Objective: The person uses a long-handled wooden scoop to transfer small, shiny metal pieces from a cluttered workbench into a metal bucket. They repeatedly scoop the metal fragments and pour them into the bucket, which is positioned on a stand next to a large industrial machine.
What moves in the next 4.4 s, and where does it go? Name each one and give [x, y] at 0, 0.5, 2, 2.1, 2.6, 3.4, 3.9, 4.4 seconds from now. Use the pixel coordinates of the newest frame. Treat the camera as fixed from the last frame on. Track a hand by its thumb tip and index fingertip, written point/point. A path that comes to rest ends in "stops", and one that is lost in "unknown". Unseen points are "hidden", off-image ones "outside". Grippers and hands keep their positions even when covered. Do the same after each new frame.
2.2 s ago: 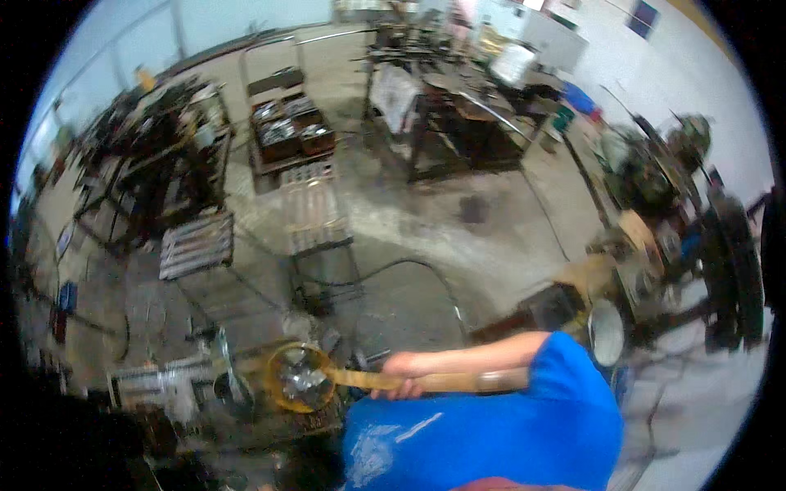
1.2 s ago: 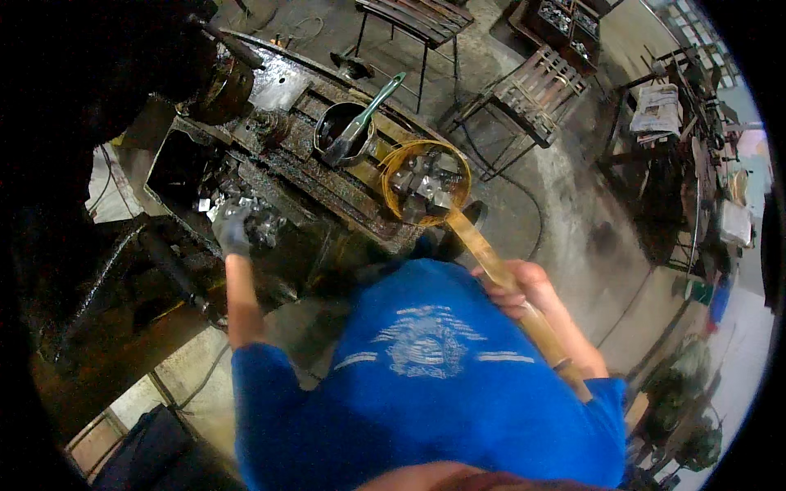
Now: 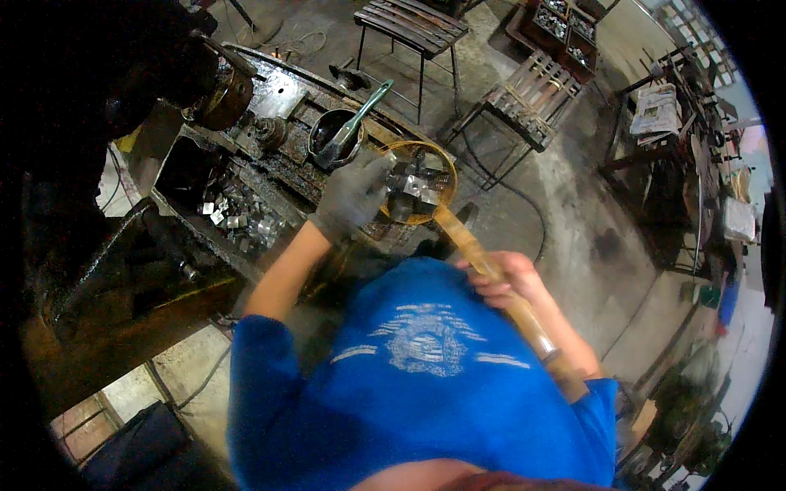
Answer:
left hand: [382, 186]/[393, 162] [431, 174]/[442, 149] [282, 228]/[277, 218] [280, 229]/[278, 221] [285, 223]/[281, 210] [297, 228]/[283, 208] [446, 188]/[447, 174] [434, 186]/[444, 172]

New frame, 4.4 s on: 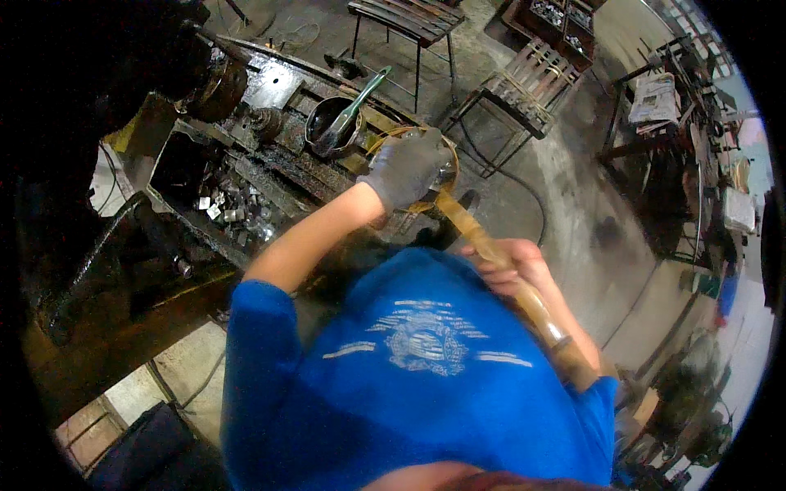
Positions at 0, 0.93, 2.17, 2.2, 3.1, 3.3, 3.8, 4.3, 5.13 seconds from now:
wire strainer scoop with long wooden handle: [458, 216] [454, 208] [457, 215] [458, 215] [465, 224] [462, 237] [426, 248] [458, 305] [495, 368]
bunch of small shiny metal blocks: hidden [415, 166] [411, 164] [412, 164] [415, 169] [415, 170] [428, 163] [521, 272] [526, 367]
round metal bucket: hidden hidden hidden hidden hidden hidden [548, 441] [548, 441] [555, 380]
left hand: [436, 172]/[446, 158] [287, 219]/[284, 205] [402, 194]/[399, 168] [406, 191]/[404, 166] [476, 208]/[494, 207] [469, 223]/[486, 211] [443, 243]/[467, 239] [470, 314]/[477, 325] [557, 342]/[554, 339]
right hand: [499, 248]/[470, 248] [517, 252]/[486, 249] [511, 254]/[479, 249] [512, 254]/[480, 249] [525, 298]/[496, 284] [505, 317]/[482, 299] [413, 346]/[403, 321] [394, 338]/[408, 328] [476, 374]/[484, 361]

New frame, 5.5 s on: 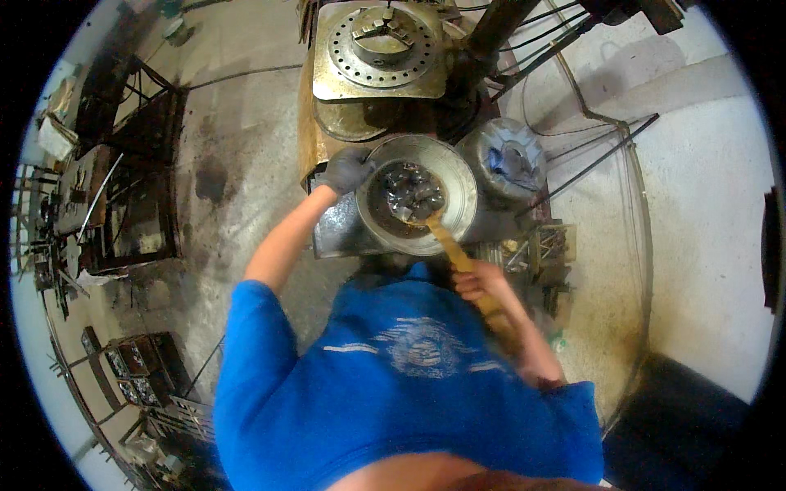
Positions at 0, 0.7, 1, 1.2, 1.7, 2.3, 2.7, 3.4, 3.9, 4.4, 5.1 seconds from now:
wire strainer scoop with long wooden handle: [446, 239] [457, 242] [458, 253] [446, 258] [452, 258] [455, 260] [446, 256] [458, 258] [469, 243] [454, 254] [452, 248]
bunch of small shiny metal blocks: [411, 193] [416, 200] [418, 213] [416, 210] [412, 208] [407, 206] [404, 205] [415, 208] [423, 209] [418, 207] [411, 205]
round metal bucket: [416, 194] [429, 202] [433, 207] [435, 204] [437, 215] [431, 216] [424, 207] [434, 215] [432, 210] [424, 209] [420, 213]
left hand: [376, 162]/[374, 154] [386, 156]/[389, 144] [398, 157]/[409, 142] [396, 156]/[405, 143] [402, 162]/[406, 150] [397, 159]/[399, 146] [383, 158]/[376, 146] [400, 159]/[394, 150] [394, 160]/[389, 152] [379, 163]/[377, 151] [384, 162]/[377, 155]
right hand: [462, 265]/[454, 268] [478, 257]/[469, 263] [469, 270]/[464, 275] [470, 269]/[458, 276] [472, 271]/[464, 273] [464, 272]/[461, 272] [464, 277]/[461, 280] [466, 266]/[465, 271] [485, 256]/[479, 258] [464, 257]/[459, 264] [468, 258]/[466, 262]

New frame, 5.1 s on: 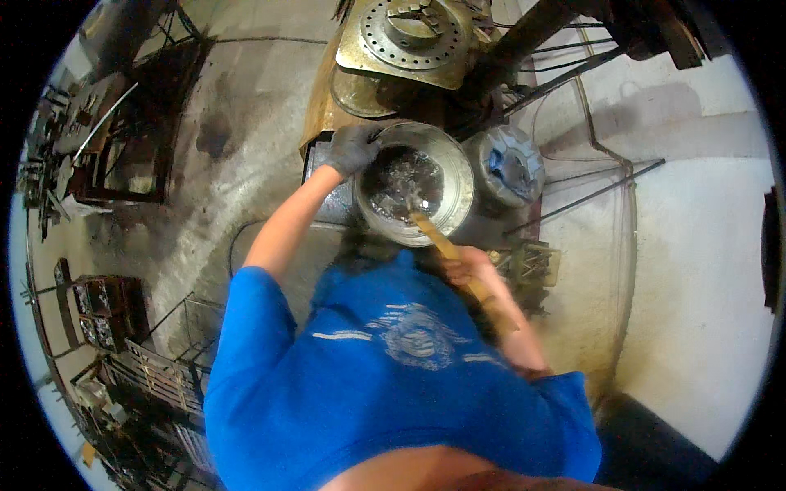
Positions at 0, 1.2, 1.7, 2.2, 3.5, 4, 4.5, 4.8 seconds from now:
wire strainer scoop with long wooden handle: [436, 238] [441, 230] [443, 220] [417, 230] [446, 254] stops
bunch of small shiny metal blocks: [404, 187] [398, 181] [392, 180] [383, 177] [422, 195] [429, 199] stops
round metal bucket: [413, 184] [408, 178] [406, 174] [402, 173] [402, 167] [404, 164] [395, 163] [396, 162]
left hand: [387, 138]/[382, 131] [378, 135]/[379, 125] [374, 136]/[370, 129] [369, 136]/[371, 127] [367, 135]/[362, 128] [360, 132]/[356, 125] stops
right hand: [451, 251]/[447, 255] [473, 238]/[453, 240] [462, 231]/[452, 239] [444, 240]/[430, 239] [498, 331]/[477, 311] [489, 323]/[473, 304] [495, 330]/[469, 310] [495, 326]/[470, 313]

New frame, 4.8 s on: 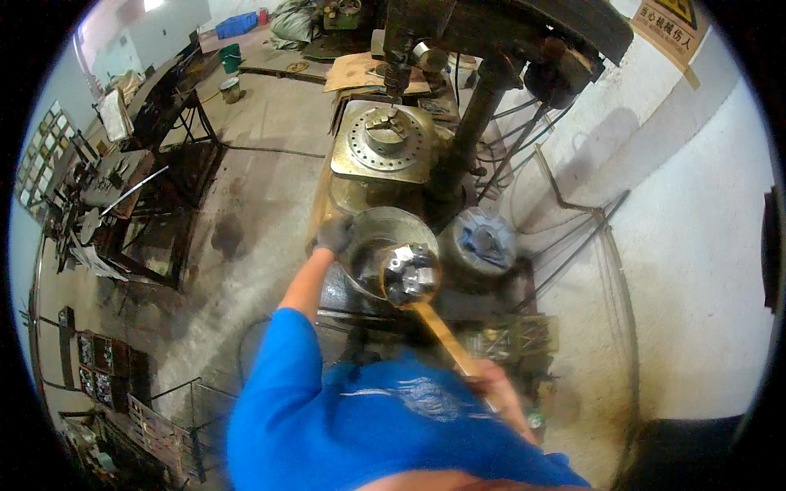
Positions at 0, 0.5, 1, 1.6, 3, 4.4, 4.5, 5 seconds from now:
wire strainer scoop with long wooden handle: [434, 322] [437, 321] [434, 322] [434, 322] [435, 323] [434, 318] [430, 316] [425, 298]
bunch of small shiny metal blocks: [409, 274] [413, 274] [410, 274] [410, 274] [411, 274] [404, 270] [397, 271] [388, 258]
left hand: [353, 226]/[353, 219] [358, 226]/[357, 218] [356, 226]/[354, 220] [354, 225]/[353, 220] [356, 225]/[355, 218] [361, 224]/[358, 218] [360, 225]/[358, 218] [396, 301]/[410, 309]
right hand: [484, 373]/[461, 369] [481, 374]/[460, 366] [488, 370]/[464, 363] [485, 369]/[462, 362] [490, 370]/[464, 363] [493, 362]/[464, 356] [490, 353]/[463, 348] [495, 328]/[460, 328]

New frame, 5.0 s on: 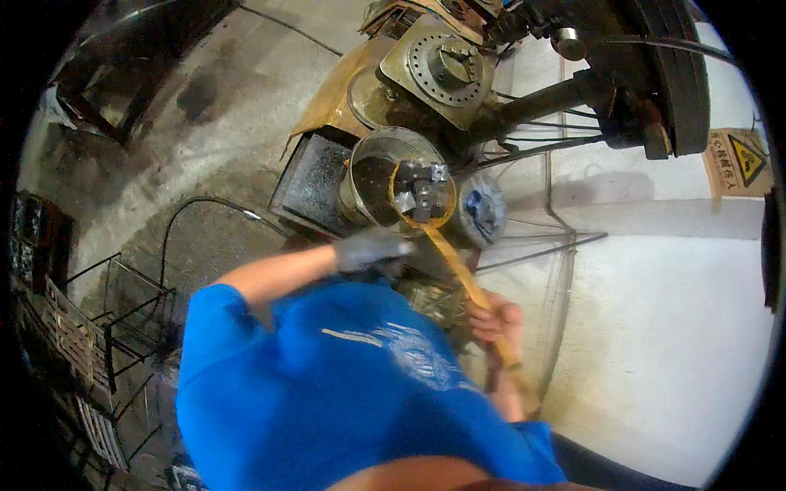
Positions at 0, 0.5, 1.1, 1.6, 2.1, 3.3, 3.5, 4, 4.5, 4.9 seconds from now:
wire strainer scoop with long wooden handle: [446, 249] [477, 255] [497, 238] [491, 234] [482, 230] [490, 248] [489, 245] [511, 230] [353, 218] [163, 194]
bunch of small shiny metal blocks: [421, 190] [441, 179] [458, 166] [453, 163] [444, 160] [445, 180] [444, 179] [464, 148] [268, 175] [119, 192]
left hand: [408, 239]/[413, 251] [482, 232]/[492, 239] [511, 224]/[522, 231] [507, 223]/[517, 232] [496, 221]/[505, 228] [502, 232]/[507, 237] [501, 226]/[503, 230] [519, 206]/[523, 210] [360, 183]/[376, 179] [177, 169]/[191, 157]
right hand: [509, 308]/[470, 294] [538, 316]/[497, 296] [576, 307]/[529, 292] [572, 296]/[523, 286] [561, 294]/[514, 283] [560, 308]/[523, 298] [562, 307]/[523, 298] [591, 317]/[547, 301] [451, 263]/[403, 265] [166, 180]/[170, 208]

